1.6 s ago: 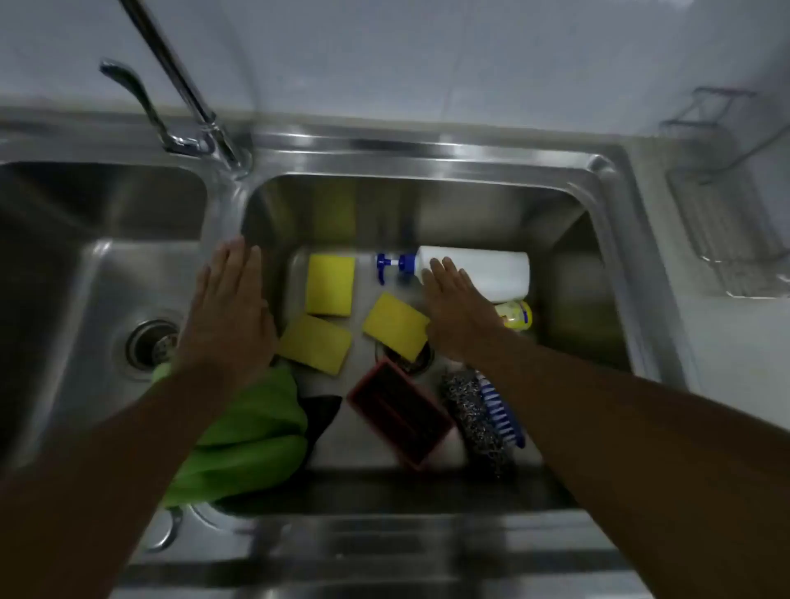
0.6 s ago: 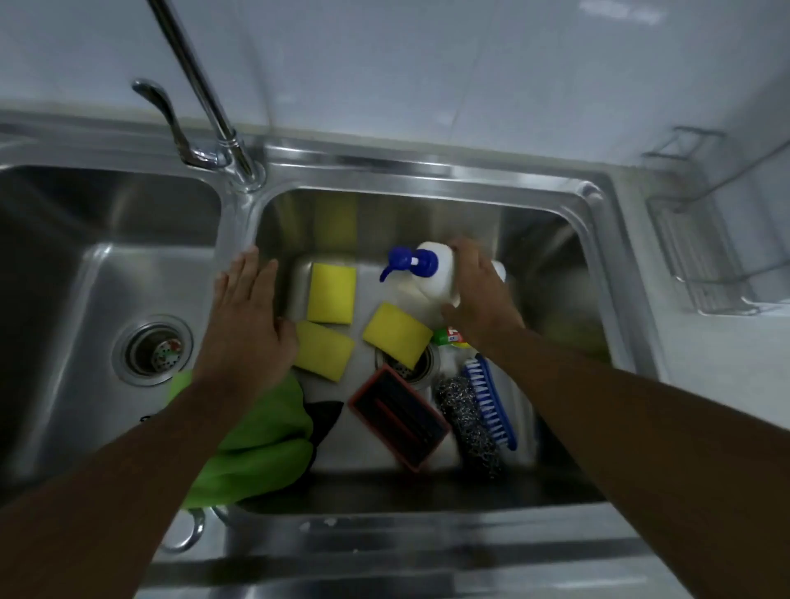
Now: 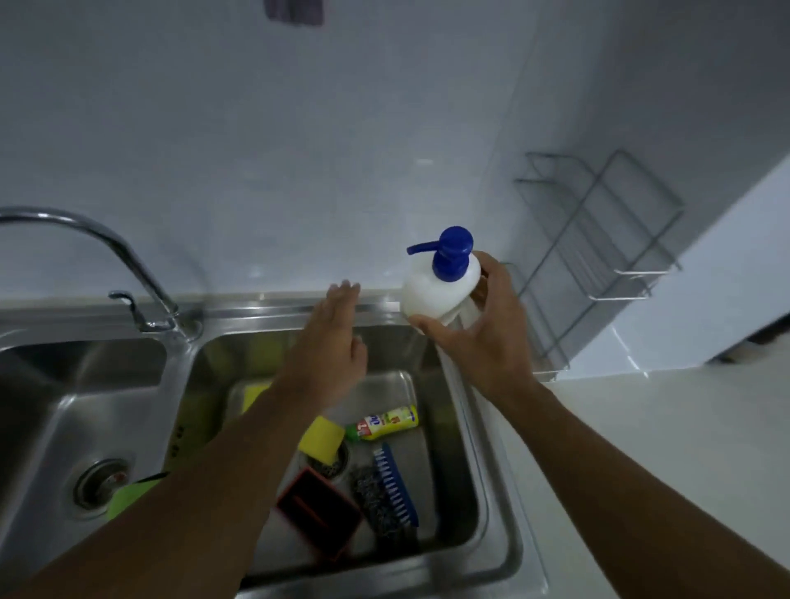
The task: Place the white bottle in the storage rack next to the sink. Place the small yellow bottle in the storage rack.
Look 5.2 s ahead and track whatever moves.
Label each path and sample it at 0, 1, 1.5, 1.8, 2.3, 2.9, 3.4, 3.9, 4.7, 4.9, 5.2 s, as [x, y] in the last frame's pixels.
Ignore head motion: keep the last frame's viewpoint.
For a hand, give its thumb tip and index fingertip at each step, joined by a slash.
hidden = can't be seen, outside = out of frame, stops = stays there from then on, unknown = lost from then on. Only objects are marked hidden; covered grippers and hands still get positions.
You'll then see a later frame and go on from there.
white pump bottle: [441, 284] [607, 146] [576, 145] [564, 130] [581, 136] stops
small yellow bottle with green cap: [385, 424] [385, 424] [385, 424] [385, 424] [385, 424] [385, 424] [385, 424] [407, 416] [450, 307] [530, 205] [632, 131]
left hand: [360, 331]/[358, 276] [596, 216]/[576, 184] [585, 218]/[559, 189] [578, 218]/[552, 191] [485, 237]/[466, 211] [287, 377]/[282, 354] [221, 417]/[216, 390] [216, 423]/[210, 396] [393, 347]/[386, 303] [461, 311]/[452, 265] [590, 236]/[550, 208]
right hand: [417, 318]/[468, 252] [627, 123]/[723, 69] [615, 157]/[647, 90] [608, 130]/[628, 71] [545, 160]/[566, 104] [364, 402]/[362, 381] [369, 438]/[358, 394] [375, 438]/[363, 415] [459, 282]/[482, 275] [559, 179]/[589, 171] [682, 83]/[705, 91]

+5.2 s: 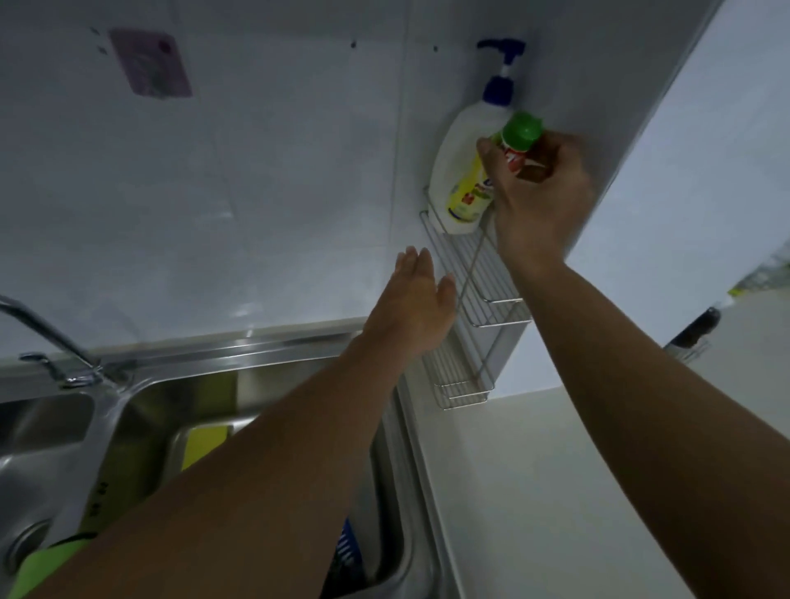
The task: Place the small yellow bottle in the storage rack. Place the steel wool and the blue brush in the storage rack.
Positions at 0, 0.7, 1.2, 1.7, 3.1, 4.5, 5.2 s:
small yellow bottle with green cap: [490, 170] [461, 194] [460, 195] [460, 211] stops
steel wool scourer: [320, 542] [320, 542] [320, 542] [320, 542] [304, 459] [449, 254] [484, 255]
blue scrub brush: [347, 547] [347, 547] [347, 547] [347, 547] [329, 452] [488, 242] [509, 265]
left hand: [452, 273]/[425, 246] [475, 269]/[451, 239] [438, 305]/[420, 293] [316, 438]/[308, 417] [308, 454]/[295, 423] [446, 219]/[445, 196] [495, 275]/[485, 244]
right hand: [489, 137]/[523, 138] [450, 203]/[474, 170] [451, 205]/[494, 177] [339, 399]/[339, 365] [329, 451]/[335, 435] [503, 264]/[502, 259] [513, 275]/[496, 260]

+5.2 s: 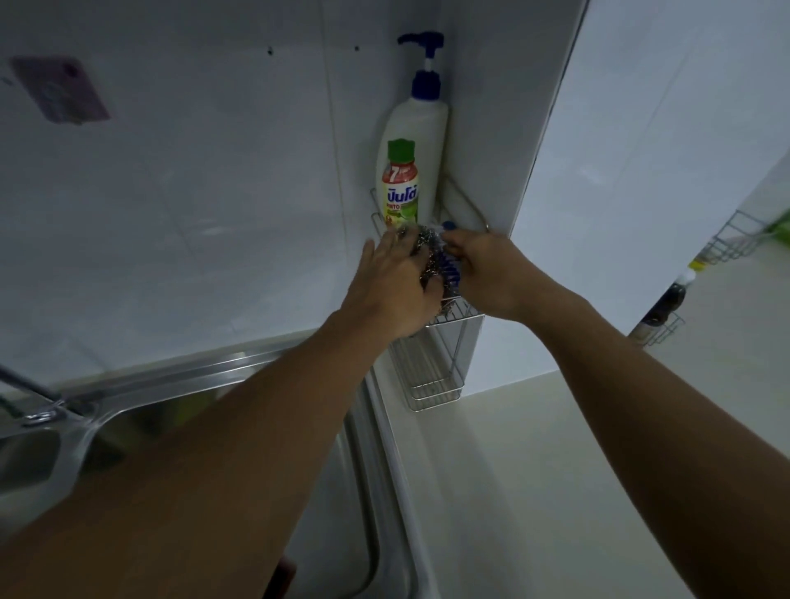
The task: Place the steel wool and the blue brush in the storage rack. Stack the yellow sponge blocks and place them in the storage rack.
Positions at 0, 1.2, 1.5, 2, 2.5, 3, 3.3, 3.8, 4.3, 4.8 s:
yellow sponge: [170, 532] [170, 532] [170, 532] [201, 544] [210, 515] [204, 476] [190, 475] [159, 477] [140, 475] [97, 566]
yellow sponge: [230, 494] [230, 494] [230, 494] [226, 498] [243, 487] [188, 471] [172, 472] [141, 474] [120, 472] [53, 523]
left hand: [436, 273]/[428, 242] [177, 518]/[175, 487] [173, 553]/[160, 514] [160, 550]/[175, 513] [190, 531]/[177, 498] [172, 482]/[177, 453] [153, 471]/[169, 448] [117, 474]/[135, 441] [102, 457]/[111, 436] [24, 513]/[21, 506]
right hand: [456, 271]/[438, 258] [240, 491]/[241, 448] [211, 531]/[247, 488] [231, 529]/[247, 490] [245, 512]/[260, 488] [188, 500]/[206, 452] [171, 491]/[183, 458] [144, 502]/[154, 439] [133, 497]/[136, 434] [184, 492]/[173, 463]

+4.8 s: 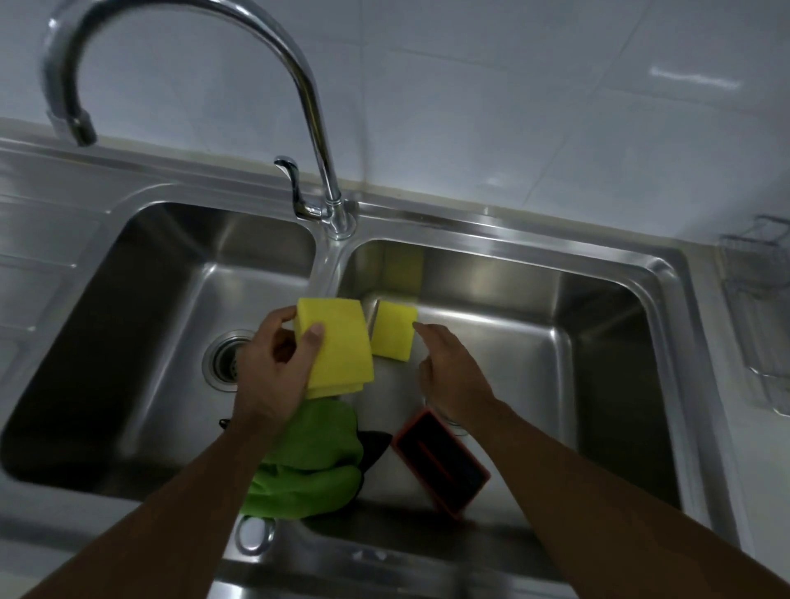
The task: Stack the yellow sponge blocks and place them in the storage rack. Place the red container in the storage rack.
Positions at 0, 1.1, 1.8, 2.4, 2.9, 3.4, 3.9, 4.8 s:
yellow sponge: [331, 388] [332, 382] [358, 338] [675, 302] [789, 318] [772, 321] [769, 280] [771, 281]
yellow sponge: [334, 343] [342, 339] [373, 331] [692, 300] outside [787, 303] [787, 264] outside
yellow sponge: [394, 330] [393, 305] [405, 323] [754, 303] outside outside outside outside
left hand: [316, 322]/[305, 310] [325, 324]/[311, 310] [355, 304]/[378, 292] [694, 292]/[660, 267] [788, 361]/outside [789, 364]/outside [745, 367]/[755, 314] [336, 406]/[340, 372]
right hand: [430, 360]/[419, 322] [379, 316]/[409, 298] [382, 346]/[415, 309] [681, 351]/[788, 288] outside outside outside [456, 446]/[447, 399]

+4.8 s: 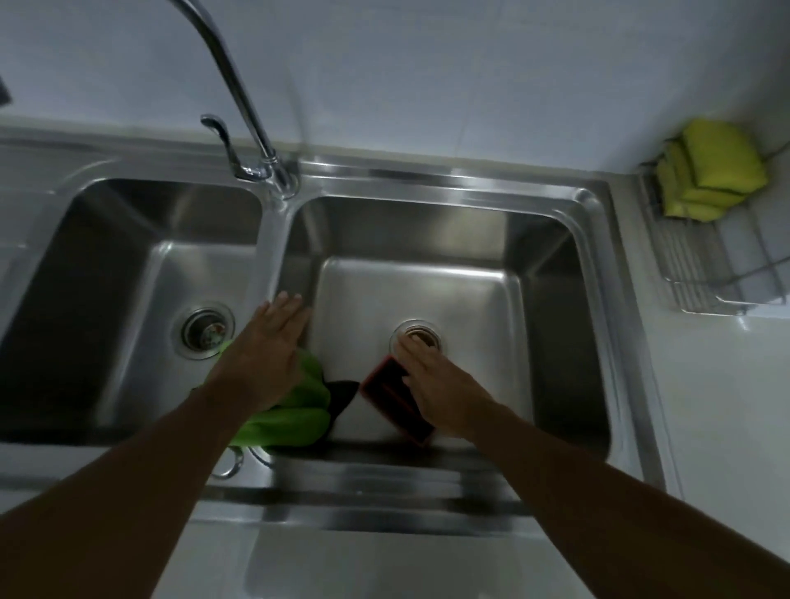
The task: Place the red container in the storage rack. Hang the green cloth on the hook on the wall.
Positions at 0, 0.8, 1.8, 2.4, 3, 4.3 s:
red rectangular container: [397, 398] [406, 391] [752, 267] [706, 246] [717, 269] [717, 269]
green cloth with black trim: [281, 405] [281, 405] [281, 405] [281, 405] [281, 405] [280, 376]
left hand: [290, 349]/[295, 323] [293, 353]/[297, 323] [690, 271]/[711, 218] [652, 288]/[670, 239] [454, 330]/[448, 274] [226, 369]/[219, 385]
right hand: [409, 377]/[398, 338] [412, 395]/[390, 358] [783, 229]/[763, 214] [713, 240]/[738, 211] [511, 317]/[510, 270] [270, 368]/[263, 351]

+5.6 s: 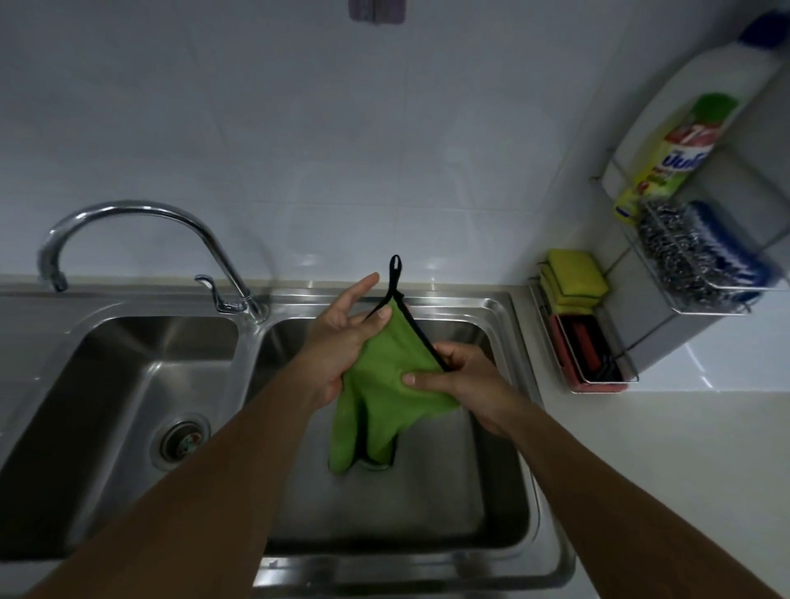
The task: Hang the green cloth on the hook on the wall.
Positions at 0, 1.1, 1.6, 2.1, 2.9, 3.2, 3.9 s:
green cloth with black trim: [385, 383] [364, 276] [359, 236] [371, 245] [384, 231] stops
left hand: [392, 311]/[383, 276] [357, 74]/[368, 78] [363, 9]/[369, 13] [362, 48]/[369, 51] [294, 190]/[293, 212] [297, 206]/[298, 228] [300, 214]/[299, 210]
right hand: [406, 381]/[408, 364] [382, 92]/[375, 99] [385, 32]/[377, 41] [383, 59]/[375, 68] [483, 209]/[477, 205] [479, 217]/[475, 216] [476, 236]/[464, 210]

